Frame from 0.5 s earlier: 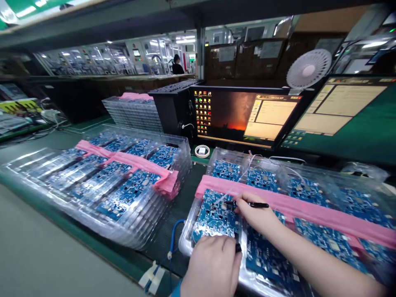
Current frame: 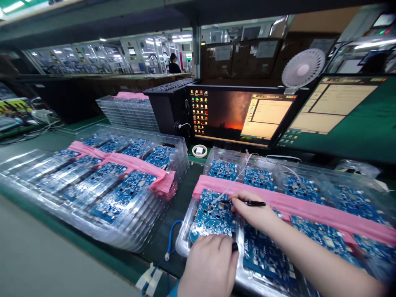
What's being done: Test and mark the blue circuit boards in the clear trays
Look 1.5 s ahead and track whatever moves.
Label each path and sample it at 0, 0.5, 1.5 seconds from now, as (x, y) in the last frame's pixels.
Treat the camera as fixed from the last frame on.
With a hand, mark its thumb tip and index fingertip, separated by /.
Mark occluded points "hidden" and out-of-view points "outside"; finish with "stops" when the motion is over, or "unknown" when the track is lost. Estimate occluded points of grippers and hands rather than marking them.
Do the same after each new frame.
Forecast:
black marker pen: (245, 203) (296, 248) outside
black marker cap: (235, 247) (229, 243) (279, 271)
left hand: (233, 255)/(235, 247) (231, 249)/(231, 240) (256, 257)/(250, 230)
right hand: (234, 198)/(230, 204) (280, 231)/(266, 239) outside/(274, 266)

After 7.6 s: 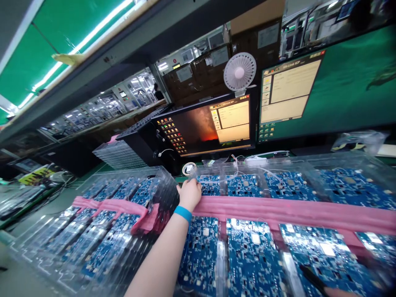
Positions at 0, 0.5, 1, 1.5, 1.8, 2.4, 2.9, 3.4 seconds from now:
black marker pen: hidden hidden (284, 266) (216, 219) (219, 220) stops
black marker cap: hidden hidden (254, 228) (208, 199) stops
white test cable: (215, 166) (213, 167) (218, 184) (218, 186) (218, 181) (219, 185) (220, 186) (222, 191)

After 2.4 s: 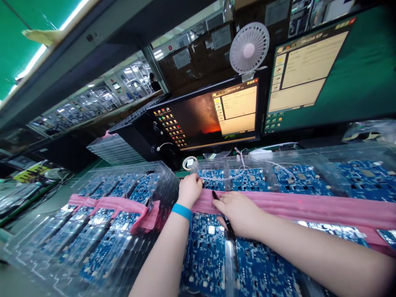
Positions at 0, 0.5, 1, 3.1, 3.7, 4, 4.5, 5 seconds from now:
black marker pen: (225, 218) (225, 218) (225, 217) hidden hidden hidden (351, 168) (336, 172)
black marker cap: (215, 196) (215, 195) (215, 195) hidden hidden hidden (308, 235) (312, 235)

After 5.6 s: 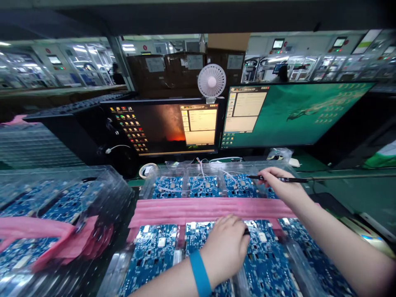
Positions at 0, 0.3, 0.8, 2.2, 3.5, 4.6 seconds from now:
black marker pen: (278, 179) (279, 202) (267, 212) (255, 210) stops
black marker cap: (246, 232) (233, 212) (240, 221) stops
white test cable: (230, 175) (230, 175) (230, 175) (227, 176) (266, 174) (266, 174)
left hand: (249, 237)/(250, 232) (236, 213)/(238, 209) (244, 225)/(249, 217) (240, 227)/(239, 223) (243, 226)/(241, 215) (243, 227)/(240, 218)
right hand: (261, 173)/(258, 177) (268, 188)/(265, 201) (248, 202)/(240, 210) (234, 183)/(238, 187) (272, 179)/(276, 184) (273, 179)/(274, 183)

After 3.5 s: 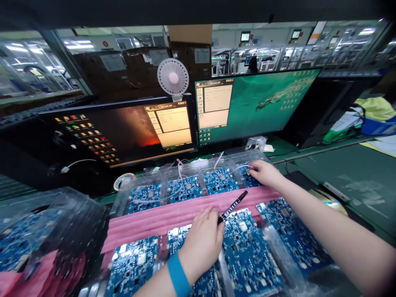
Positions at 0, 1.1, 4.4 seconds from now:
white test cable: (240, 167) (240, 168) (233, 182)
left hand: (222, 225)/(221, 213) (223, 226)/(221, 217) (247, 266)/(238, 252)

